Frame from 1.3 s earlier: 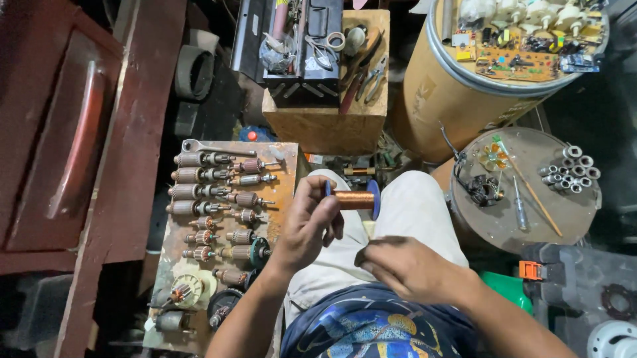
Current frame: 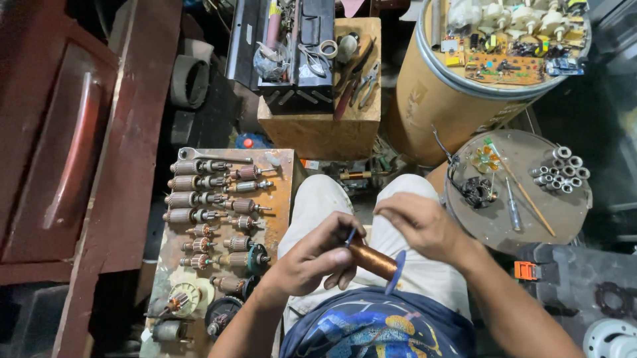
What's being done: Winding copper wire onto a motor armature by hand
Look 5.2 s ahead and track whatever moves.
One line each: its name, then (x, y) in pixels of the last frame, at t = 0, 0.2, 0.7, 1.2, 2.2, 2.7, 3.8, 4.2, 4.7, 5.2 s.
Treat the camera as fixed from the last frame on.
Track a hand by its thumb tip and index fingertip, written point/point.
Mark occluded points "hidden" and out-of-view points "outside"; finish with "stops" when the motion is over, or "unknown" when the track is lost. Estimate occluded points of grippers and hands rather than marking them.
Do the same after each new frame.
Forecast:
blue spool of copper wire: (373, 260) (349, 202) (348, 202) (350, 202) (356, 215) (357, 222) (374, 250) (371, 240) (372, 248) (353, 211)
left hand: (349, 251)/(361, 239) (336, 207)/(329, 193) (334, 206)/(329, 196) (342, 209)/(334, 198) (347, 222)/(339, 209) (347, 226)/(340, 213) (358, 249)/(360, 234) (362, 245)/(357, 229) (352, 249)/(359, 231) (346, 218)/(342, 209)
right hand: (384, 215)/(377, 213) (366, 267)/(358, 265) (360, 271)/(364, 272) (364, 265)/(363, 264) (384, 258)/(376, 253) (391, 248)/(378, 243) (384, 217)/(375, 216) (392, 219)/(385, 218) (391, 210)/(380, 210) (389, 227)/(383, 231)

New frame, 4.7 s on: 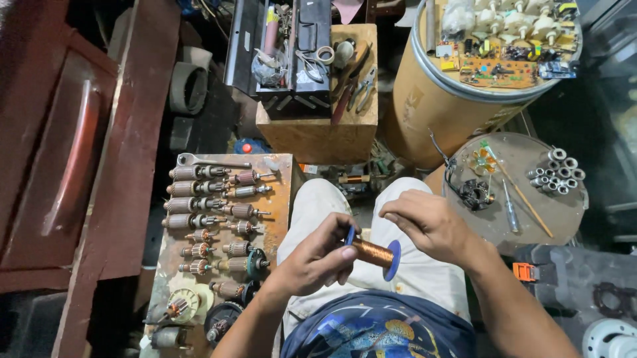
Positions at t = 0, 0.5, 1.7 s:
blue spool of copper wire: (371, 252) (352, 214) (340, 208)
left hand: (351, 253)/(358, 234) (345, 221)/(341, 212) (313, 206)/(328, 200)
right hand: (390, 213)/(379, 213) (388, 230)/(382, 234) (361, 231)/(364, 235)

